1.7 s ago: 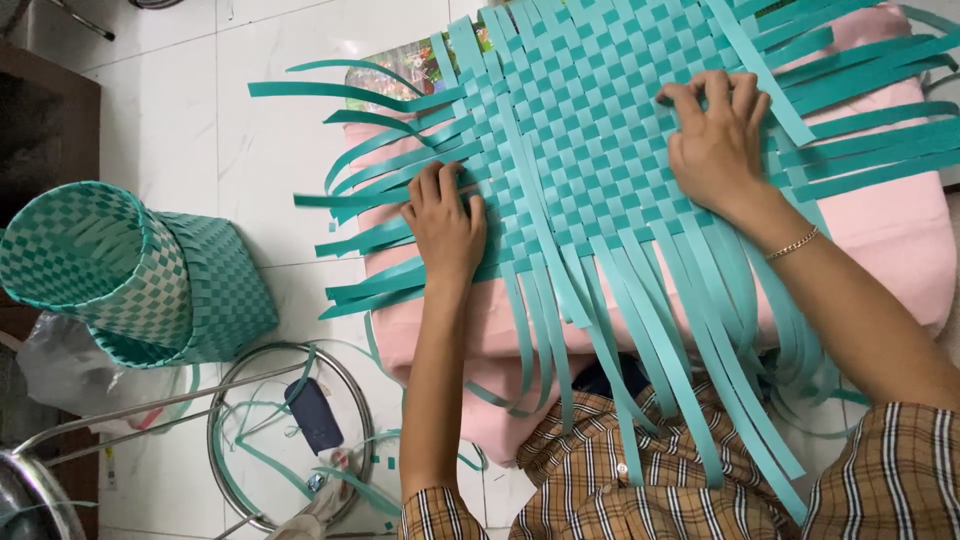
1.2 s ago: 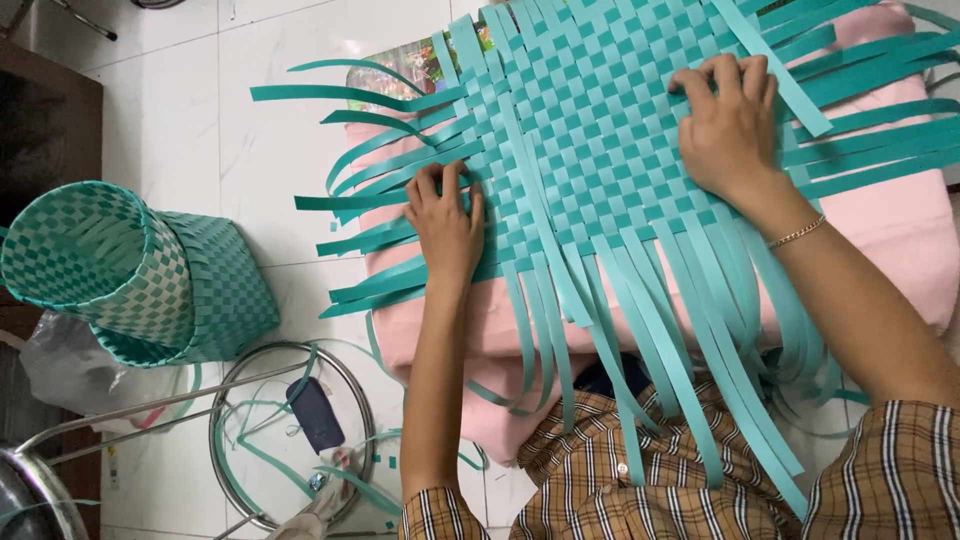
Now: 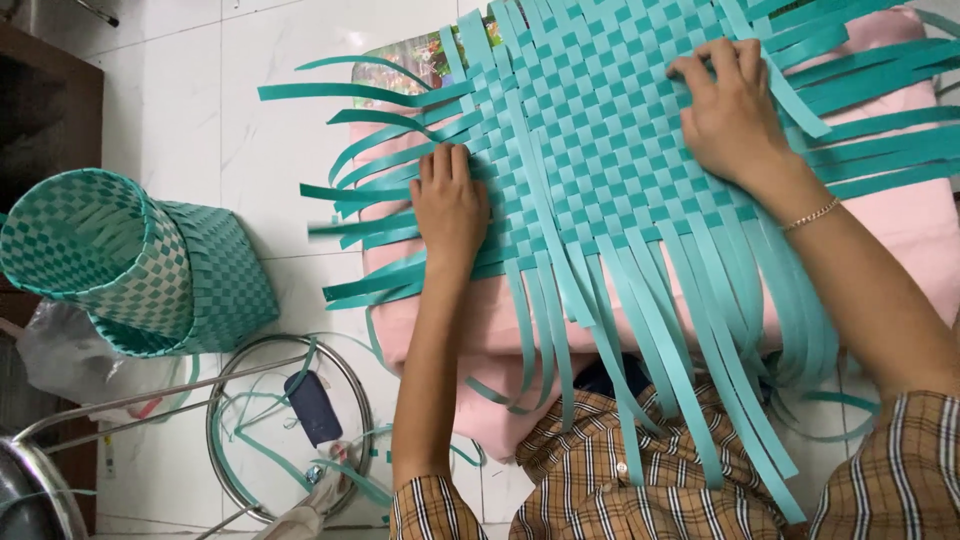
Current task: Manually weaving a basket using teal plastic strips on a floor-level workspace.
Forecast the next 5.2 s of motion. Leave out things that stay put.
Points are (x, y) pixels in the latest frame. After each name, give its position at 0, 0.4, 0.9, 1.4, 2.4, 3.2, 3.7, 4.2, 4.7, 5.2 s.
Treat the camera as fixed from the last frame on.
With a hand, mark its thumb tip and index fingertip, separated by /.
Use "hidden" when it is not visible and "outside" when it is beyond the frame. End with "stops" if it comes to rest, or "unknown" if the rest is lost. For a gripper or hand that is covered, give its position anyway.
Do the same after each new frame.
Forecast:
left hand: (470, 185)/(463, 152) (479, 166)/(465, 157) (476, 163)/(464, 154) (479, 169)/(471, 132) (468, 162)/(474, 135) (468, 158)/(479, 124) (474, 143)/(480, 122) (477, 139)/(480, 123) (470, 137)/(466, 101) (473, 131)/(466, 106)
right hand: (698, 102)/(675, 68) (705, 92)/(683, 66) (711, 79)/(696, 67) (712, 85)/(677, 51) (700, 76)/(667, 45) (705, 67)/(677, 43) (713, 48)/(687, 45) (710, 38)/(686, 45) (711, 45)/(690, 37) (623, 86)/(583, 69)

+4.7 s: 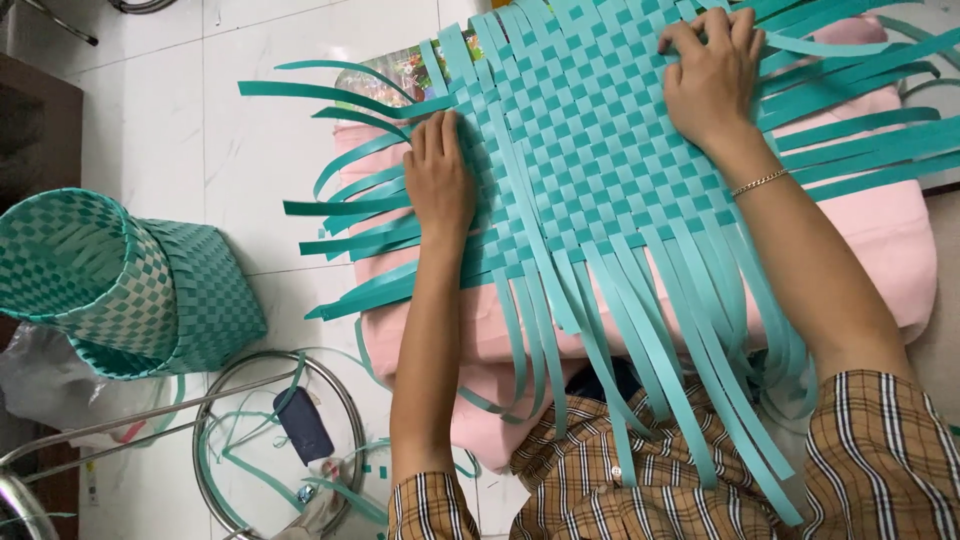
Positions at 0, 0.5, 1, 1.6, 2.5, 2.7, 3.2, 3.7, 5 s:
left hand: (455, 147)/(450, 112) (458, 141)/(450, 117) (456, 135)/(453, 125) (456, 119)/(448, 100) (447, 127)/(439, 88) (454, 122)/(433, 91) (444, 122)/(441, 92) (454, 122)/(445, 71) (463, 116)/(454, 87)
right hand: (686, 55)/(665, 49) (603, 96)/(564, 80) (523, 101)/(507, 96) (520, 96)/(504, 73) (533, 77)/(514, 64) (532, 72)/(513, 62) (529, 70)/(516, 61) (533, 67)/(510, 50) outside

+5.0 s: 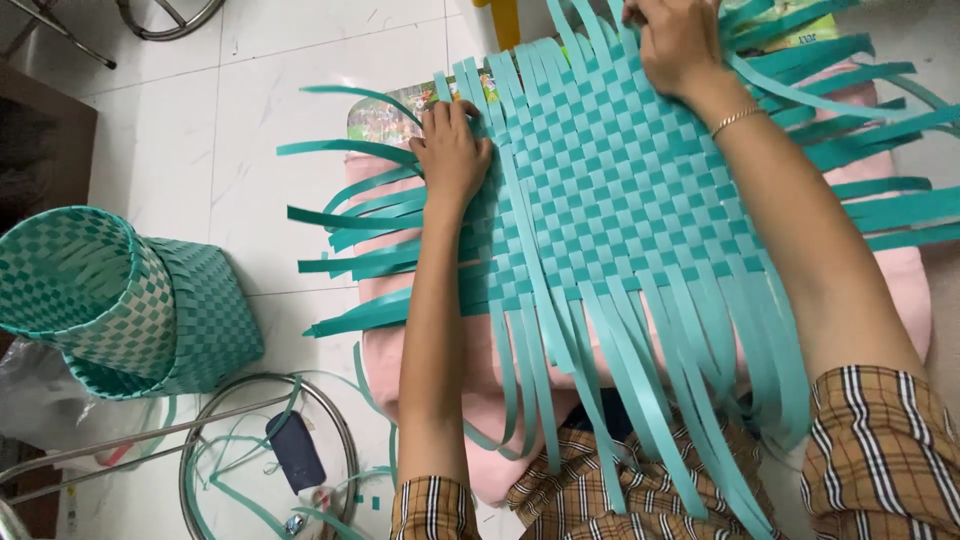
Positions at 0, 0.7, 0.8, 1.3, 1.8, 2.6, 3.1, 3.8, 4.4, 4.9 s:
teal woven basket panel with loose strip ends: (595, 174) (598, 178) (600, 176) (596, 177) (595, 189) (598, 194) (596, 201) stops
left hand: (477, 139)/(471, 113) (472, 139)/(472, 114) (473, 139)/(472, 113) (470, 139)/(470, 113) (472, 144)/(473, 118) (648, 54)/(662, 5) (666, 57)/(676, 38) (679, 56)/(673, 45) (673, 61)/(667, 43) (662, 50)/(668, 40)
right hand: (647, 20)/(626, 20) (694, 20)/outside (703, 20)/(676, 2) (705, 5)/outside (719, 23)/(714, 21) (739, 92)/(754, 59) (737, 115)/(722, 105) (700, 116)/(711, 100) (714, 101)/(731, 95) (711, 91)/(708, 104)

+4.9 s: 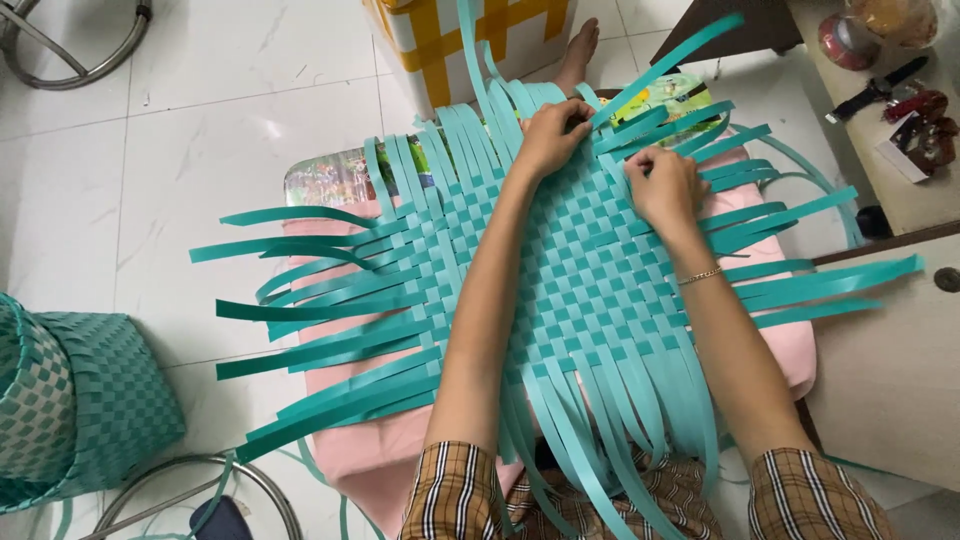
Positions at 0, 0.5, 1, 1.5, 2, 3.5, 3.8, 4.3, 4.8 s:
left hand: (586, 127)/(590, 119) (573, 124)/(577, 116) (560, 124)/(579, 112) (577, 124)/(585, 112) (580, 127)/(586, 112) (571, 122)/(570, 112) (573, 128)/(573, 120) (586, 128)/(580, 132) (594, 132)/(600, 111)
right hand: (629, 164)/(627, 175) (627, 169)/(630, 149) (609, 128)/(603, 116) (602, 134)/(608, 111) (593, 137)/(604, 116) (593, 134)/(605, 111) (602, 127)/(607, 120) (610, 135)/(627, 118) (629, 204)/(639, 192)

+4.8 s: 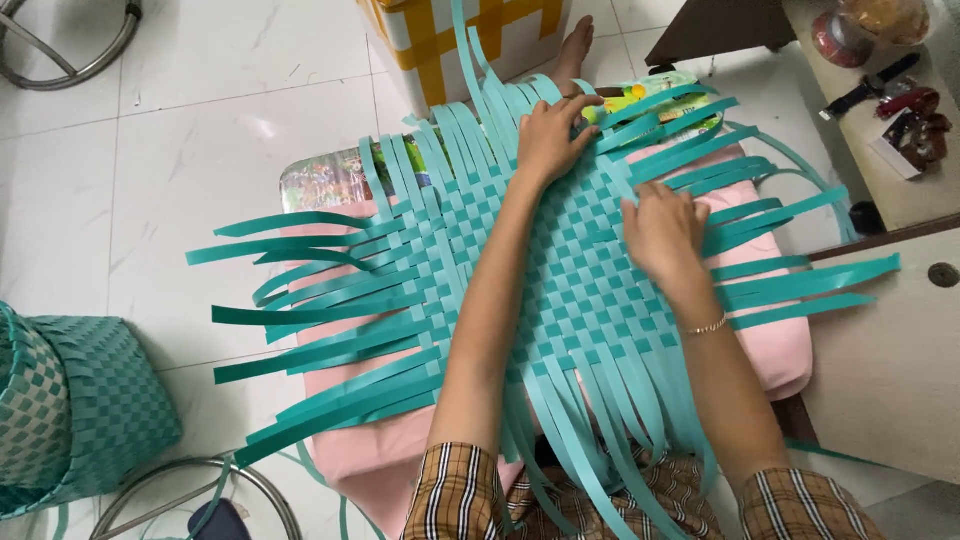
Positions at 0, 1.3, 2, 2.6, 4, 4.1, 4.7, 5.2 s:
teal woven basket panel with loose strip ends: (528, 260) (526, 262) (543, 266) (544, 255) (552, 239) stops
left hand: (593, 129)/(599, 107) (589, 135)/(626, 106) (607, 132)/(616, 110) (605, 128)/(607, 109) (668, 305)/(689, 294) (664, 304)/(681, 291) (668, 306)/(686, 299) (664, 299)/(687, 300)
right hand: (630, 202)/(640, 189) (641, 189)/(633, 185) (676, 308)/(689, 275) (682, 292)/(701, 266) (684, 360)/(702, 339) (686, 357)/(699, 341) (682, 366)/(688, 353) (670, 365)/(675, 355)

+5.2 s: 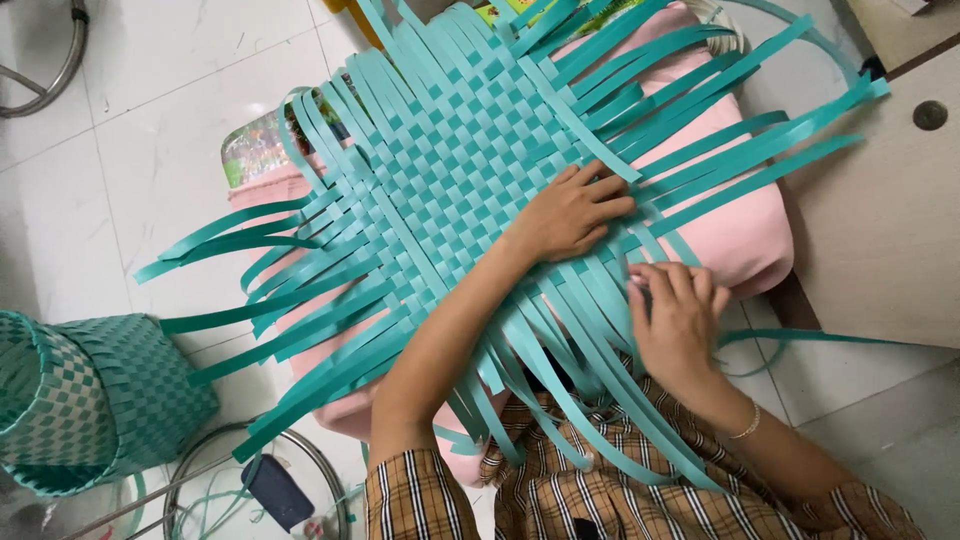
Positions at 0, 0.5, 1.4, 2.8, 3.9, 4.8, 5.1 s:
left hand: (604, 217)/(630, 211) (541, 185)/(562, 172) (568, 182)/(570, 143) (573, 189)/(573, 147) stops
right hand: (627, 283)/(632, 272) (593, 321)/(607, 283) (575, 321)/(585, 348) (605, 304)/(615, 279) (602, 283)/(619, 256) (623, 274)/(633, 249) (644, 282)/(651, 260)

